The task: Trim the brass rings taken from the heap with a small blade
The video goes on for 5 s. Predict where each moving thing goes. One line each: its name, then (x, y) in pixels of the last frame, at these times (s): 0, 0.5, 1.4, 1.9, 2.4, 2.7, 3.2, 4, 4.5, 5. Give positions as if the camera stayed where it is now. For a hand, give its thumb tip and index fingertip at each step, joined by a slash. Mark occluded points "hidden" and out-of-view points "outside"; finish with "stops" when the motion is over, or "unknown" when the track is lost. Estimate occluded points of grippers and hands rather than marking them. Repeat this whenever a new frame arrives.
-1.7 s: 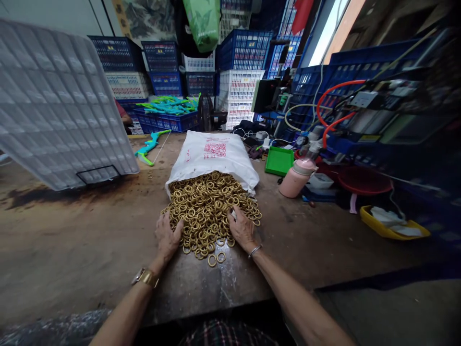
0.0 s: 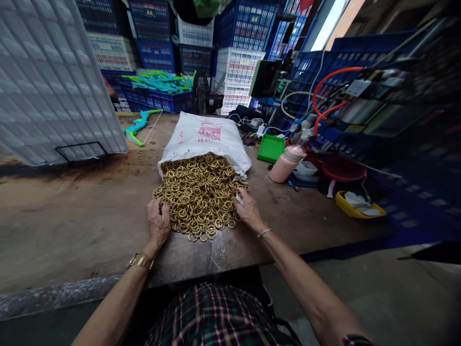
small white-handled blade: (238, 199) (242, 214) hidden hidden hidden (185, 241) (186, 249) (190, 234) (188, 226) (174, 233)
brass ring: hidden hidden hidden hidden hidden (173, 253) (177, 253) (170, 257) (159, 270) (154, 272)
left hand: (166, 204)/(165, 198) (160, 234)/(162, 229) unknown
right hand: (236, 200)/(235, 191) (240, 215)/(241, 215) unknown

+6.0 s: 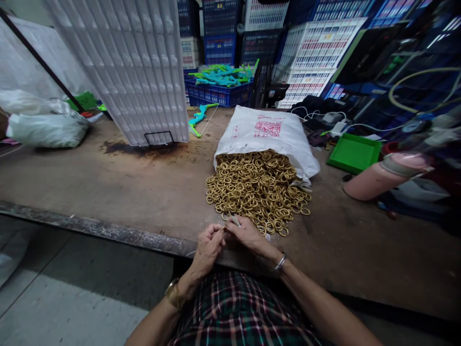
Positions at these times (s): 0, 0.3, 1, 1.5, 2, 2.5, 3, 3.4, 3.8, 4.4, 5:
small white-handled blade: (234, 221) (235, 223) (226, 232) (230, 229) (219, 221) (231, 219) (227, 225) (230, 223) (224, 234) (216, 226) (217, 208)
brass ring: (224, 229) (224, 231) (220, 234) (226, 241) (197, 241) hidden hidden hidden hidden hidden hidden
brass ring: hidden hidden hidden hidden hidden (219, 226) (215, 230) (219, 233) (218, 234) (209, 240) hidden
left hand: (226, 228)/(225, 234) (226, 230)/(224, 240) (219, 230)/(220, 238) (221, 239)/(223, 252) (196, 233)/(201, 233) (214, 227)/(214, 225) (217, 231)/(218, 236) (218, 234)/(217, 239) (218, 234)/(216, 237) (209, 241)/(207, 248) (202, 241)/(201, 242)
right hand: (226, 223)/(230, 231) (226, 225)/(228, 232) (233, 239)/(226, 237) (236, 234)/(230, 231) (227, 221)/(225, 221) (225, 223)/(226, 229) (216, 227)/(223, 234) (222, 228)/(223, 235) (230, 241)/(224, 241) (224, 232)/(221, 230) (225, 208)/(223, 209)

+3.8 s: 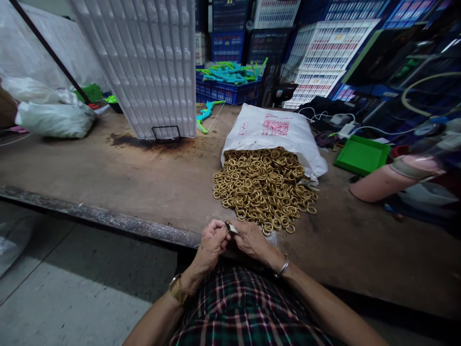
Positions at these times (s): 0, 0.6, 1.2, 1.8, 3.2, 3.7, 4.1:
small white-handled blade: (232, 228) (224, 220) (225, 203) (243, 203) (240, 215) (231, 226) (234, 220)
brass ring: (228, 227) (220, 232) hidden hidden hidden hidden hidden
brass ring: hidden hidden hidden (233, 212) (229, 222) (227, 224) (230, 228)
handful of brass rings: hidden hidden (207, 247) (214, 235) hidden hidden hidden
left hand: (229, 226)/(225, 230) (220, 233)/(216, 239) (212, 232)/(211, 234) (220, 218)/(218, 221) (229, 223)/(228, 229) (228, 221)/(226, 227) (226, 227)/(225, 236)
right hand: (238, 234)/(231, 234) (232, 226)/(228, 224) (232, 203)/(230, 204) (236, 208)/(237, 212) (233, 217)/(234, 225) (237, 230)/(231, 231) (239, 227)/(235, 221)

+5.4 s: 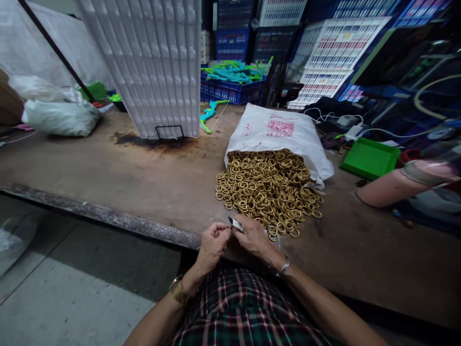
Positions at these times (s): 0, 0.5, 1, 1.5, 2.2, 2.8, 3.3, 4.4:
small white-handled blade: (236, 224) (240, 223) (237, 223) (239, 221) (231, 232) (225, 230) (220, 207) (239, 218)
brass ring: (229, 228) (227, 228) (228, 230) (227, 231) (226, 228) (221, 235) hidden hidden
handful of brass rings: hidden hidden (223, 249) (222, 249) (222, 246) (213, 249) (205, 251) hidden
left hand: (230, 227)/(227, 230) (226, 230)/(228, 234) (229, 232)/(229, 238) (227, 231)/(225, 239) (226, 230)/(225, 235) (223, 237)/(221, 246) (209, 233)/(211, 238) (224, 222)/(225, 227)
right hand: (236, 228)/(234, 230) (231, 225)/(233, 231) (229, 226)/(234, 234) (230, 223)/(233, 232) (238, 238)/(232, 239) (232, 236)/(226, 232) (229, 210)/(227, 205) (227, 220)/(229, 227)

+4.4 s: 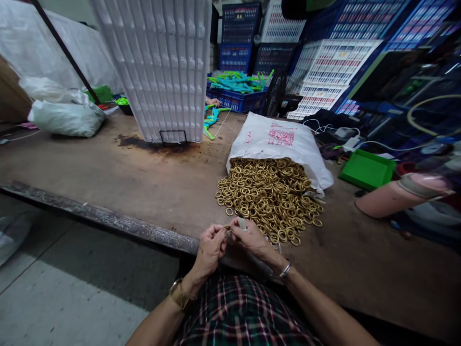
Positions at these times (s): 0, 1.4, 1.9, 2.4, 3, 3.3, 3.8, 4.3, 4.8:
small white-handled blade: (241, 224) (230, 235) (224, 216) (225, 215) (238, 226) (235, 226) (236, 222) stops
brass ring: (228, 228) (225, 234) (217, 241) hidden hidden hidden hidden hidden hidden
handful of brass rings: hidden hidden (211, 251) (207, 249) (211, 236) (213, 236) (213, 235) (216, 235) (217, 240)
left hand: (227, 228)/(227, 233) (227, 233)/(224, 240) (217, 231)/(216, 239) (213, 233)/(211, 238) (224, 228)/(223, 231) (227, 229)/(223, 235) (226, 225)/(224, 235) (229, 229)/(227, 235) (228, 232)/(226, 238)
right hand: (230, 225)/(232, 233) (235, 240)/(229, 238) (231, 221)/(229, 215) (232, 220)/(230, 217) (228, 231)/(230, 238) (226, 228)/(229, 237) (226, 220)/(231, 231) (227, 224)/(232, 231) (230, 223)/(233, 236)

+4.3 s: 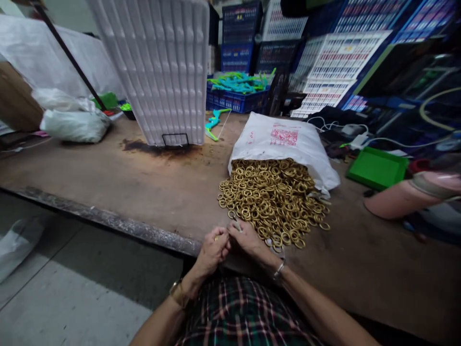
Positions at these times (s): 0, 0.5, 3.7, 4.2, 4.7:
small white-handled blade: (237, 225) (239, 226) hidden hidden (294, 267)
left hand: (230, 232)/(228, 238) (229, 236)/(227, 241) (217, 152)/(215, 146) (221, 152)/(219, 148) (219, 189)/(222, 182)

